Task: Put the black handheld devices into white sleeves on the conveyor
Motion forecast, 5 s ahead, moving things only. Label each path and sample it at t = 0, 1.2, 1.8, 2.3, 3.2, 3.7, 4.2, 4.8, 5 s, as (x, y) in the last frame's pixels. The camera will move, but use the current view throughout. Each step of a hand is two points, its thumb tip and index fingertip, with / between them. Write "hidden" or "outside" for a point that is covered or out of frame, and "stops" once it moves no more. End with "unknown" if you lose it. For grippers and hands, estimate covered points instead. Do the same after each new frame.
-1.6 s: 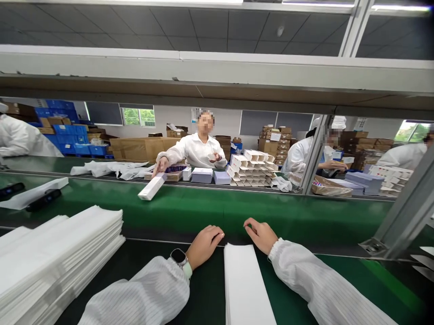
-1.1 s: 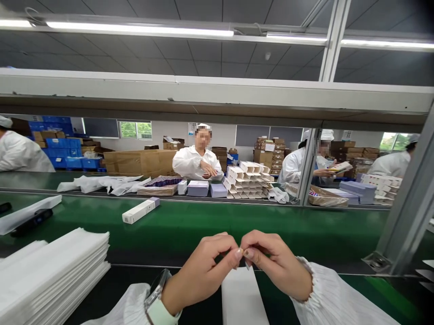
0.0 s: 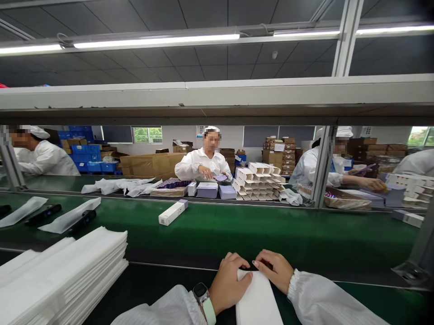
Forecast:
white sleeve: (258, 301) (258, 301) (258, 301) (258, 301) (258, 301) (258, 301) (258, 301) (255, 311) (258, 318)
left hand: (249, 273)/(251, 272) (248, 276)/(248, 273) (249, 277)/(248, 276) (250, 275)/(250, 276) (247, 271)/(246, 273) (246, 268)/(249, 268) (245, 266)/(248, 272) (246, 267)/(245, 272) (251, 274)/(245, 281)
right hand: (256, 259)/(257, 268) (255, 262)/(257, 273) (255, 260)/(260, 275) (255, 260)/(261, 274) (255, 260)/(262, 274) (255, 260)/(263, 273) (256, 259)/(262, 274) (254, 275)/(253, 275) (255, 271)/(263, 278)

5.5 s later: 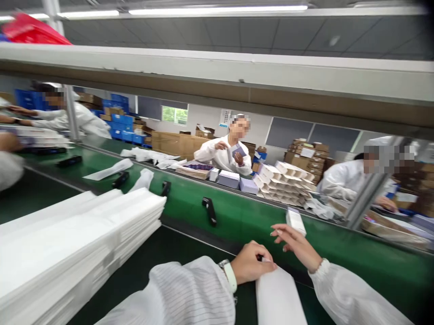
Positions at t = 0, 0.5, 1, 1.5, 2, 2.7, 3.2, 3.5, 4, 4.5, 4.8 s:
black handheld device: (210, 210) (213, 203) (304, 229) hidden hidden hidden hidden hidden hidden hidden hidden
black handheld device: (165, 189) (165, 189) (165, 189) (165, 189) (165, 189) (165, 189) (227, 199) (304, 215) (353, 228) (348, 235) hidden
white sleeve: (279, 296) (283, 302) (288, 310) (344, 291) (312, 233) (425, 264) stops
white sleeve: hidden hidden hidden hidden (274, 294) (274, 294) (277, 296) (279, 297) (305, 313) (317, 311) (360, 316)
left hand: (272, 264)/(265, 269) (270, 264)/(270, 262) (275, 260)/(266, 260) (294, 221)/(286, 225) (278, 209)/(272, 197) (273, 275)/(265, 270) (270, 265)/(266, 260) (268, 259)/(263, 259) (276, 257)/(276, 264) (278, 259)/(270, 265) (283, 236)/(275, 243)
right hand: (270, 229)/(264, 228) (214, 213)/(218, 198) (285, 220)/(287, 206) (298, 213)/(284, 222) (292, 217)/(283, 216) (247, 213)/(244, 200) (224, 213)/(224, 206) (287, 220)/(295, 212) (297, 221)/(297, 210) (283, 223)/(285, 208) (285, 224)/(274, 238)

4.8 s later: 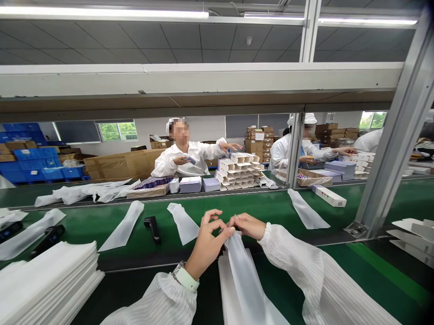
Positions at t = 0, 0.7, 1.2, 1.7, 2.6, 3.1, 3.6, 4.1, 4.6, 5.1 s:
black handheld device: (153, 228) (153, 228) (153, 228) (189, 217) (243, 212) (252, 221) hidden hidden hidden hidden
black handheld device: (47, 240) (47, 240) (47, 240) (47, 240) (47, 240) (47, 240) (47, 240) (47, 240) (148, 229) (162, 201)
white sleeve: (248, 284) (254, 209) (317, 209) stops
white sleeve: hidden (242, 286) (231, 281) (234, 285) (246, 290) (256, 285) (234, 256) (248, 218) (301, 211) (301, 211)
white sleeve: hidden hidden hidden hidden hidden hidden hidden (243, 292) (240, 295) (237, 299)
left hand: (232, 227)/(229, 236) (234, 242)/(230, 237) (236, 251)/(234, 251) (232, 249)/(232, 247) (235, 243)/(229, 248) (230, 224)/(229, 231) unknown
right hand: (234, 215)/(231, 231) (252, 195)/(252, 194) (214, 217)/(208, 209) (199, 226)/(200, 218) (238, 202)/(242, 190) (233, 210)/(228, 216) (233, 237)/(222, 228) (241, 212)/(244, 201) (165, 244)/(163, 229) (183, 207)/(191, 186)

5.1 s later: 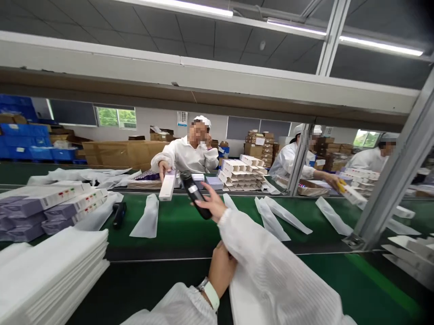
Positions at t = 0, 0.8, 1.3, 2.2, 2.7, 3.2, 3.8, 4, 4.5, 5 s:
black handheld device: (196, 196) (316, 222) (328, 224) hidden hidden hidden hidden hidden hidden hidden
black handheld device: (119, 214) (119, 214) (119, 214) (119, 214) (119, 214) (194, 207) (290, 225) (291, 224) (292, 221) (285, 224)
white sleeve: (245, 298) (266, 299) (277, 301) (266, 214) (251, 212) stops
white sleeve: hidden hidden hidden (247, 285) (247, 285) (251, 293) (256, 306) (256, 303) (257, 301) (259, 295)
left hand: (239, 248)/(238, 245) (243, 256)/(240, 261) (249, 253)/(242, 259) (238, 229)/(228, 217) (244, 264)/(237, 260) unknown
right hand: (194, 203)/(201, 183) (278, 218)/(282, 202) (258, 208)/(259, 192) (253, 208)/(246, 207) (228, 205)/(226, 197) (201, 214)/(200, 207) (275, 219)/(275, 217) (271, 215)/(268, 212) (253, 214)/(256, 201) (248, 217)/(247, 207)

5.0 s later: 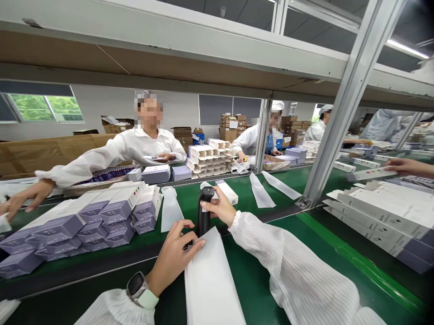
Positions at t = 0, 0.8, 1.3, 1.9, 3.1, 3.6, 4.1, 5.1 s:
black handheld device: hidden (47, 241) (47, 241) (47, 241) (47, 241) (47, 241) (125, 199) (205, 199)
white sleeve: (212, 280) (224, 249) (226, 207) (227, 191) (256, 197) stops
white sleeve: hidden hidden (213, 286) (210, 284) (210, 287) (208, 283) (207, 278) (209, 276)
left hand: (202, 239)/(198, 246) (203, 194)/(200, 204) (205, 238)/(205, 238) (201, 239)/(201, 238) (197, 237)/(198, 246) unknown
right hand: (203, 204)/(206, 193) (219, 210)/(196, 213) unknown

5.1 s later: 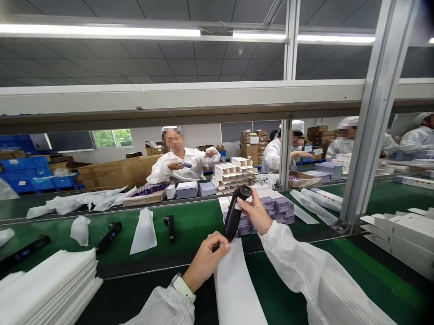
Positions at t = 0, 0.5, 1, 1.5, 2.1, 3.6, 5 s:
black handheld device: (170, 227) (170, 227) (170, 227) (183, 221) (219, 208) hidden hidden
black handheld device: (108, 237) (108, 237) (108, 237) (108, 237) (108, 237) (108, 237) (223, 218)
white sleeve: (237, 284) (210, 263) (228, 215) (237, 216) (237, 216) hidden hidden
white sleeve: hidden (240, 282) (240, 282) (239, 288) (238, 295) (250, 214) (271, 214)
left hand: (231, 243)/(228, 252) (211, 206)/(212, 213) (230, 260)/(226, 254) unknown
right hand: (238, 201)/(242, 191) (228, 243)/(214, 231) (226, 208)/(228, 203) (199, 233)/(200, 231) (234, 206)/(244, 189) (249, 188)/(249, 193) (225, 216)/(231, 197)

